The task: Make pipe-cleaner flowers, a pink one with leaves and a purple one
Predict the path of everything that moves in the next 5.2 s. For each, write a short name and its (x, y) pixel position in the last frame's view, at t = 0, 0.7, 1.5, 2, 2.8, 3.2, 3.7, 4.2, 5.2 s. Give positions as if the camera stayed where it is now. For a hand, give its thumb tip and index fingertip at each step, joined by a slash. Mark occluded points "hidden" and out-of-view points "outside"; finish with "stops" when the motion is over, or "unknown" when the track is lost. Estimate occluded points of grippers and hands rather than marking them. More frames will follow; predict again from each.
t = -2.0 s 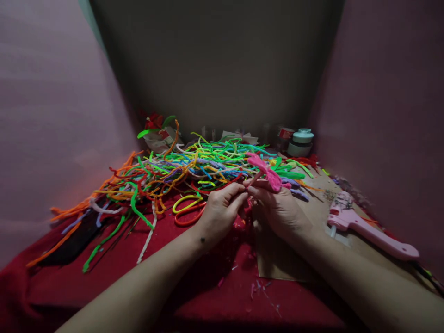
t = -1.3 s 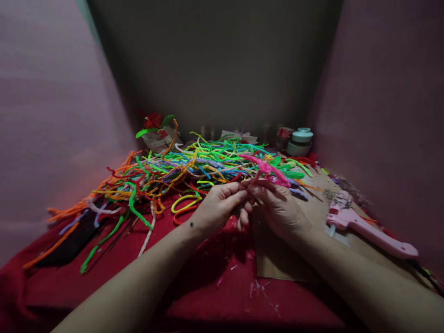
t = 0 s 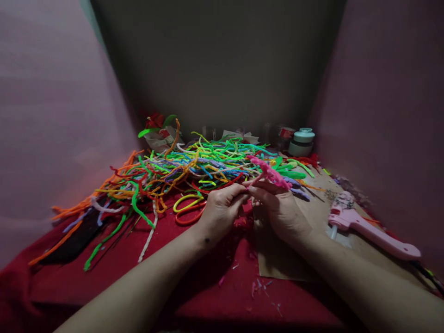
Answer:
pink pipe-cleaner flower: (268, 172) (265, 165) (263, 165) (266, 167) (264, 168) (263, 165) (280, 151) (287, 139) (295, 145)
small roll of tape: hidden hidden hidden (257, 200) hidden hidden (265, 190) (274, 174) (282, 180)
left hand: (249, 197)/(253, 200) (253, 194)/(255, 201) (249, 188)/(246, 196) (256, 194)/(254, 199) (251, 190)/(250, 200) (252, 191)/(250, 197) (247, 183)/(251, 193) (239, 184)/(240, 195) (243, 186)/(242, 196)
right hand: (248, 190)/(247, 189) (251, 189)/(243, 184) (249, 189)/(244, 185) (251, 187)/(247, 185) (248, 189)/(243, 187) (246, 191)/(242, 186) (259, 176)/(255, 175) (268, 160)/(265, 159) (276, 165)/(272, 166)

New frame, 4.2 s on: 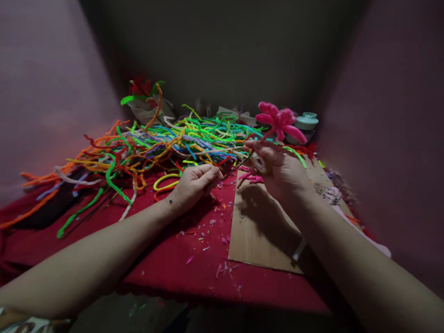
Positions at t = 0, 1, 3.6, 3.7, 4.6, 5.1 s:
pink pipe-cleaner flower: (279, 123) (287, 132) (327, 118) (316, 125) (284, 133) (289, 142)
small roll of tape: (258, 163) (266, 170) (293, 160) (286, 165) (258, 175) (257, 181)
left hand: (220, 169)/(221, 180) (224, 172)/(223, 182) (282, 152)/(277, 156) (278, 164)/(277, 153) (257, 167)/(257, 172) (257, 171)/(251, 176)
right hand: (254, 146)/(251, 145) (262, 152)/(259, 153) (289, 140)/(282, 135) (284, 145)/(278, 137) (256, 165)/(249, 154) (259, 170)/(256, 160)

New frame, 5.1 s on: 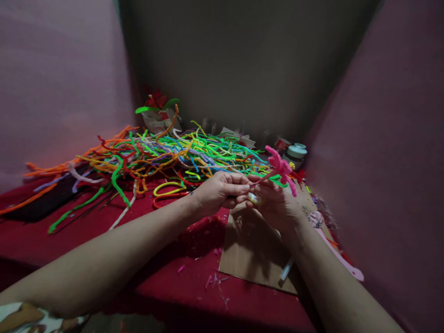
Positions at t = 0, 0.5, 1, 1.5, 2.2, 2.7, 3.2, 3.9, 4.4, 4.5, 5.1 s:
pink pipe-cleaner flower: (281, 168) (280, 169) (273, 165) (274, 163) (275, 164) (273, 163) (273, 163) (274, 166) (274, 161) (278, 161) (329, 150)
small roll of tape: (253, 198) (256, 196) hidden hidden hidden hidden hidden hidden hidden hidden (288, 175)
left hand: (253, 189)/(248, 193) (252, 189)/(253, 189) (253, 182)/(249, 188) (251, 185)/(252, 190) (250, 187)/(253, 187) (253, 186)/(250, 192) (251, 185)/(249, 195) (252, 187)/(247, 192) (253, 186)/(249, 195) (254, 186)/(251, 196) (258, 176)/(260, 176)
right hand: (256, 188)/(253, 179) (255, 185)/(262, 182) (252, 183)/(254, 180) (253, 186)/(253, 180) (253, 184)/(250, 180) (252, 184)/(250, 179) (253, 185)/(251, 180) (252, 183)/(250, 180) (254, 183)/(251, 178) (254, 183)/(250, 179) (290, 167)/(286, 163)

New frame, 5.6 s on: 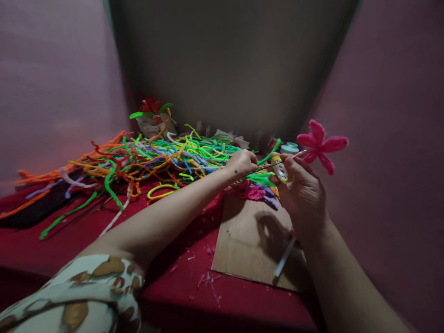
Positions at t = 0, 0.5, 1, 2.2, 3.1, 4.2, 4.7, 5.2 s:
pink pipe-cleaner flower: (321, 147) (278, 159) (267, 159) (268, 165) (270, 160) (278, 159) stops
green pipe-cleaner leaf: (269, 154) (259, 146) (254, 159) (258, 157) (257, 164) (284, 176) (281, 181) (291, 173)
small roll of tape: (280, 169) hidden hidden hidden hidden (239, 180) hidden hidden
left hand: (258, 168)/(256, 168) (257, 178)/(250, 179) (252, 188)/(251, 189) (242, 189)/(246, 192) (245, 182)/(246, 187) (251, 190)/(246, 197) (242, 182)/(244, 190) (250, 187)/(242, 196)
right hand: (286, 160)/(287, 158) (256, 176)/(257, 174) (249, 184)/(249, 177) (243, 180)/(243, 180) (246, 179)/(243, 181) (248, 187)/(247, 181) (246, 181)/(242, 172) (250, 184)/(249, 174)

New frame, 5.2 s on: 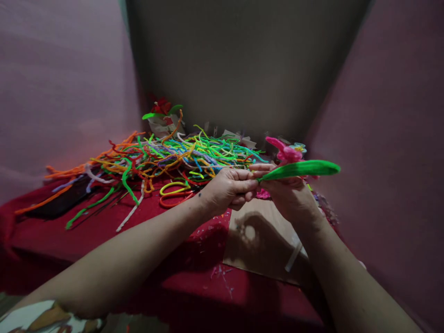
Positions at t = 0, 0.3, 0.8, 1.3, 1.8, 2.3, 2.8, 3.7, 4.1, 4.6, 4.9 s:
pink pipe-cleaner flower: (286, 154) (284, 151) (276, 149) (287, 156) (284, 160) (281, 152) (282, 157) (291, 157) (287, 154) (284, 150) (279, 151)
green pipe-cleaner leaf: (302, 169) (292, 160) (281, 154) (269, 153) (271, 152) (279, 165) (291, 171) (278, 149) (272, 154) (269, 161) (275, 162)
left hand: (260, 183)/(252, 191) (261, 184)/(253, 195) (257, 179)/(249, 193) (258, 187)/(255, 195) (255, 180)/(253, 185) (259, 180)/(256, 188) (255, 183)/(254, 190) (262, 185)/(257, 191) (257, 181)/(254, 189) (260, 179)/(253, 188) (258, 180)/(262, 179)

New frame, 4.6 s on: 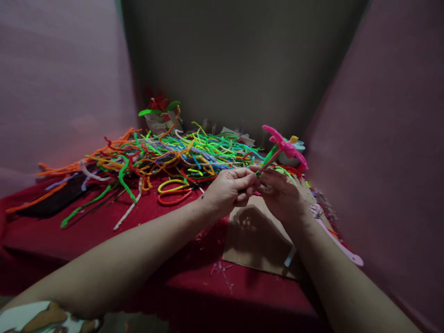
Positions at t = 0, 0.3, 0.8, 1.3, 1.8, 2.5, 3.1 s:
pink pipe-cleaner flower: (284, 146) (279, 147) (278, 153) (274, 145) (283, 155) (280, 152) (286, 155)
green pipe-cleaner leaf: (269, 157) (275, 158) (275, 164) (286, 154) (273, 149) (268, 149) (273, 155)
left hand: (259, 175)/(253, 185) (258, 177)/(262, 176) (252, 181)/(257, 182) (257, 183)/(255, 183) (258, 185)/(257, 190) (253, 181)/(251, 185) (252, 185)/(254, 186)
right hand: (262, 176)/(257, 170) (259, 174)/(255, 174) (254, 174)/(248, 174) (259, 175)/(253, 172) (255, 177)/(252, 175) (254, 176)/(247, 175) (259, 177)/(254, 174)

